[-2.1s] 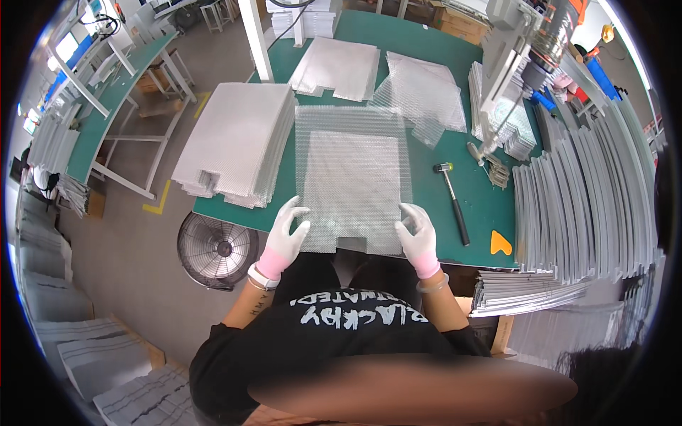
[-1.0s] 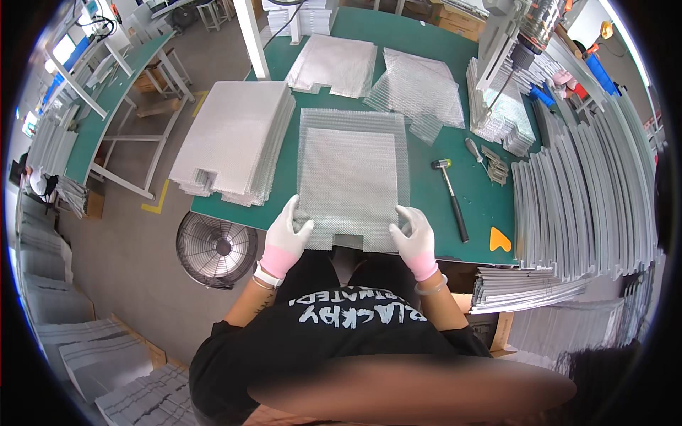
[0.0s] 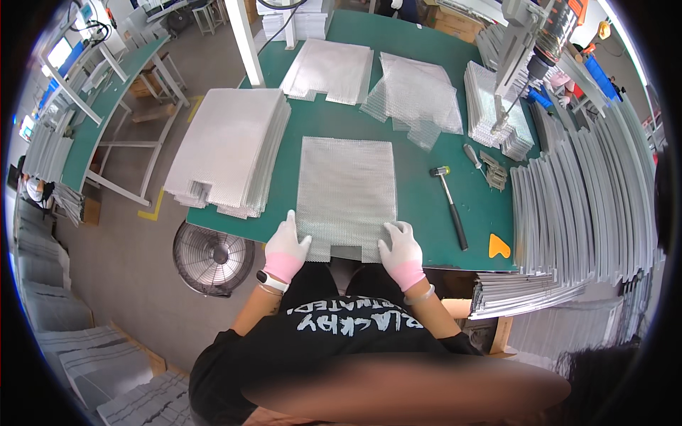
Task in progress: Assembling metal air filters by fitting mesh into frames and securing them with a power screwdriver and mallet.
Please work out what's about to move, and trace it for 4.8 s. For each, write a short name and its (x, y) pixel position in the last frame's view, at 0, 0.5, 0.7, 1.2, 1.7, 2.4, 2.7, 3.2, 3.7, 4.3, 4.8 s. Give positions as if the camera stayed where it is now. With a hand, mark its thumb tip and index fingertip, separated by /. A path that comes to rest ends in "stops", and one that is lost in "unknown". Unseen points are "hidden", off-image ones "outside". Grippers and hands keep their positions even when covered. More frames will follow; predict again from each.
fine metal mesh sheet: (328, 70) (328, 70) (328, 70) (353, 11) (362, 133) (346, 196) (347, 195) (357, 190) stops
coarse metal mesh sheet: (494, 109) (494, 109) (494, 109) (494, 109) (494, 109) (494, 109) (494, 109) (494, 109) (494, 109) (494, 109) (548, 108)
left hand: (308, 237)/(291, 209) (321, 234)/(317, 213) (321, 234)/(318, 213) (323, 234)/(320, 214) (296, 209)/(301, 188) (310, 228)/(301, 201) (311, 229)/(302, 203) (307, 229)/(302, 202) (312, 233)/(307, 207) (321, 225)/(318, 200) (315, 228)/(311, 202)
right hand: (382, 242)/(388, 225) (364, 126)/(369, 116) (352, 94)/(363, 82) (374, 36)/(390, 24) (423, 170)/(430, 149) (388, 227)/(397, 208) (387, 229)/(393, 212) (406, 199)/(408, 197) (474, 116)/(484, 119) (493, 127)/(509, 127) (490, 117)/(504, 121)

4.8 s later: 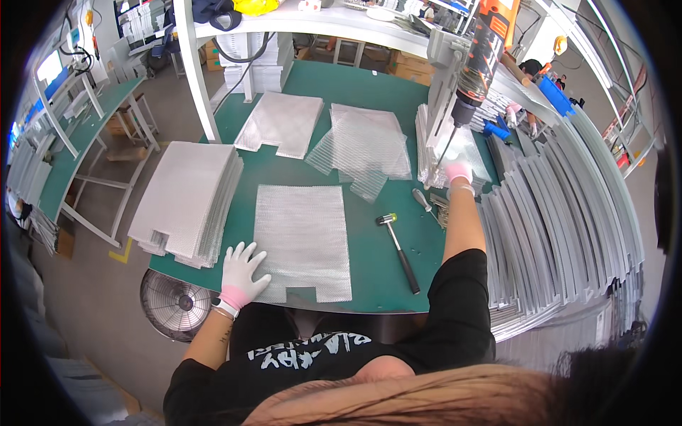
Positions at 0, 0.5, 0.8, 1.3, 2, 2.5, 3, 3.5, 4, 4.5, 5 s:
coarse metal mesh sheet: (456, 147) (450, 144) (450, 148) (478, 150) (458, 146) (311, 173) (290, 232) (298, 243) (297, 243) (299, 260) (299, 260)
left hand: (268, 278)/(263, 254) (267, 278)/(262, 254) (269, 276)/(264, 252) (274, 273)/(269, 249) (269, 275)/(264, 251) (292, 274)/(279, 234) (253, 271)/(240, 244) (281, 274)/(263, 246) (279, 275)/(262, 247) (275, 271)/(261, 240) (278, 298)/(263, 265)
right hand: (442, 158)/(457, 159) (445, 150)/(463, 153) (441, 161)/(461, 160) (439, 162)/(450, 158) (474, 142)/(496, 146) (401, 207)/(398, 187) (348, 266)/(377, 229) (336, 267)/(358, 239) (334, 265)/(348, 244) (369, 233)/(371, 230) (442, 209)/(442, 202)

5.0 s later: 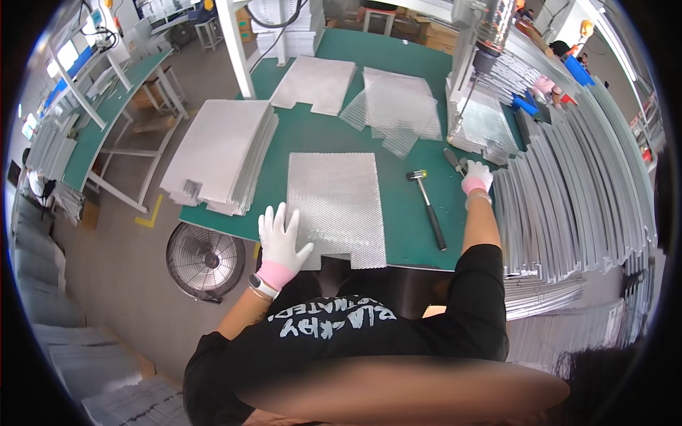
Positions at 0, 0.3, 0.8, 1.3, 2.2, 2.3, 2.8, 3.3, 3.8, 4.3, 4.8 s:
coarse metal mesh sheet: (336, 208) (336, 208) (336, 208) (336, 208) (334, 211) (340, 214) (343, 229) (343, 227) (342, 229) (337, 200) (330, 199)
gray-green plastic latch: (476, 168) (476, 173) (339, 277) (335, 271) (341, 271) (353, 275) (367, 284) (364, 282) (362, 282) (336, 249) (328, 245)
left hand: (309, 246)/(297, 212) (319, 288)/(325, 286) (318, 266)/(327, 273) (329, 270)/(335, 279) (345, 246)/(352, 224) (353, 251)/(362, 220) (363, 268)/(367, 237) (360, 268)/(365, 238) (356, 264)/(364, 240) (334, 232)/(346, 216) (341, 293)/(352, 284)
right hand: (472, 174)/(471, 167) (464, 182)/(465, 179) (349, 277)/(339, 274) (348, 269)/(343, 277) (354, 268)/(340, 271) (368, 271)/(354, 274) (371, 273)/(365, 272) (366, 271)/(363, 268) (365, 270)/(360, 263) (435, 282)/(435, 276) (441, 288)/(438, 283)

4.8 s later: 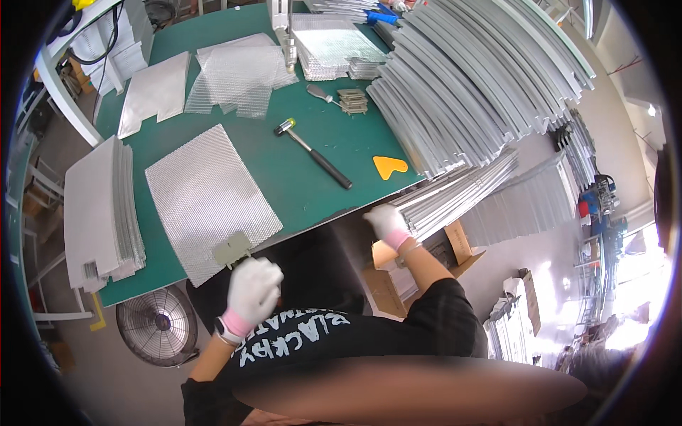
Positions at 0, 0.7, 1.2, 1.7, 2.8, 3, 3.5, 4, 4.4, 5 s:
coarse metal mesh sheet: (210, 202) (210, 202) (210, 202) (215, 218) (189, 182) (187, 189) (191, 183) (199, 169) (168, 166) (156, 19)
gray-green plastic latch: (231, 248) (231, 248) (231, 248) (226, 274) (207, 228) (206, 231) (210, 227) (221, 226) (216, 277) (173, 151)
aluminum frame strip: (439, 194) (260, 292) (310, 326) (299, 262) (288, 244) (286, 241) (288, 241) (304, 252) (307, 205) (218, 253)
left hand: (275, 288)/(278, 274) (137, 313)/(168, 306) (205, 311)/(226, 306) (261, 277)/(265, 266) (246, 201)/(256, 198) (238, 228)/(249, 217) (165, 253)/(156, 242) (174, 257)/(162, 243) (156, 319)/(144, 288) (113, 190)/(104, 173)
right hand: (372, 222)/(366, 220) (387, 220)/(362, 223) (396, 141)/(391, 162) (281, 221)/(274, 222) (262, 209)/(254, 191) (243, 194)/(252, 198) (246, 196)/(257, 201) (270, 202)/(268, 196) (278, 236)/(266, 218) (248, 112)/(270, 124)

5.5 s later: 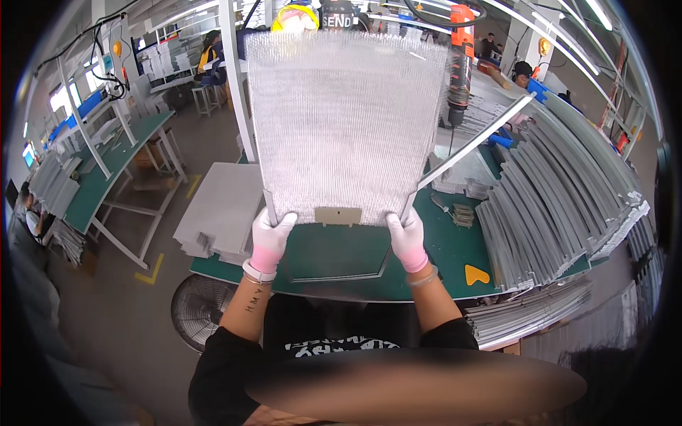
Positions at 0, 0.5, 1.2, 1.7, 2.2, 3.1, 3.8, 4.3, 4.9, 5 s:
coarse metal mesh sheet: (343, 133) (338, 207) (336, 234) (335, 294) (338, 330) (333, 337) stops
gray-green plastic latch: (338, 216) (337, 261) (332, 266) (331, 263) (337, 279) (336, 275) (335, 279) stops
aluminum frame strip: (337, 277) (335, 274) (388, 253) (378, 264) (391, 293) (384, 286) (386, 290) (386, 291) (407, 343) (406, 343)
orange plastic scraper: (475, 275) (475, 275) (475, 275) (475, 275) (475, 275) (475, 275) (472, 296) (398, 269) (352, 278) (351, 279)
left hand: (293, 214)/(291, 207) (285, 234)/(287, 215) (275, 244)/(276, 217) (255, 318)/(276, 315) (302, 298)/(323, 285) (385, 328)/(405, 320) (383, 338)/(407, 329) stops
right hand: (389, 213)/(387, 203) (403, 225)/(400, 208) (405, 226)/(401, 216) (408, 305)/(413, 302) (415, 355)/(410, 345) (404, 337)/(413, 328) (476, 304)/(470, 288) (411, 276)/(412, 274) (366, 286)/(365, 284) (365, 287)/(363, 285)

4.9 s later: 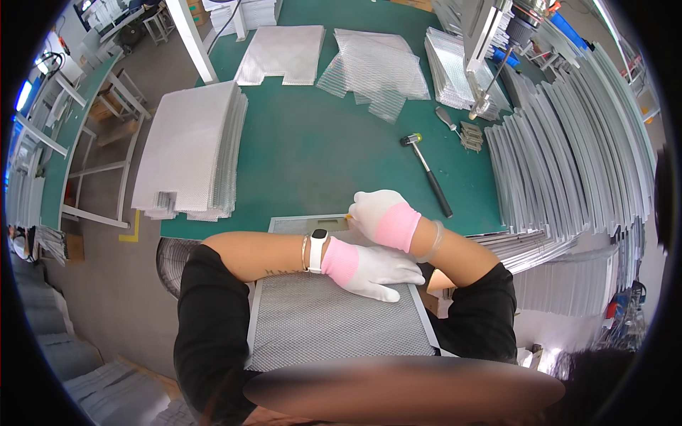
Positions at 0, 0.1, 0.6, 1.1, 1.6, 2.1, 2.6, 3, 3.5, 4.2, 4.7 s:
coarse metal mesh sheet: (337, 304) (336, 303) (336, 302) (337, 300) (335, 292) (331, 211) (331, 169) (332, 171) (323, 175) (331, 176) (319, 190)
aluminum frame strip: (419, 304) (418, 303) (418, 304) (418, 302) (411, 279) (456, 206) (446, 148) (452, 138) (453, 151) (459, 140) (324, 140)
orange plastic scraper: (348, 218) (347, 218) (351, 220) (474, 209) stops
left hand: (392, 298)/(420, 280) (392, 298)/(420, 281) (390, 297)/(417, 281) (391, 298)/(420, 281) (256, 305)/(300, 289) (241, 233)/(248, 219) (246, 144)/(244, 129) (249, 146)/(248, 132) (240, 152)/(242, 139) (252, 154)/(253, 143) (252, 155)/(256, 143)
right hand: (365, 225)/(364, 222) (364, 226)/(362, 222) (368, 227)/(363, 222) (481, 207)/(496, 192) (386, 267)/(374, 260) (384, 221)/(379, 199) (426, 163)/(425, 139) (428, 141)/(427, 135) (419, 146)/(415, 138) (426, 144)/(480, 101) (423, 165)/(396, 131)

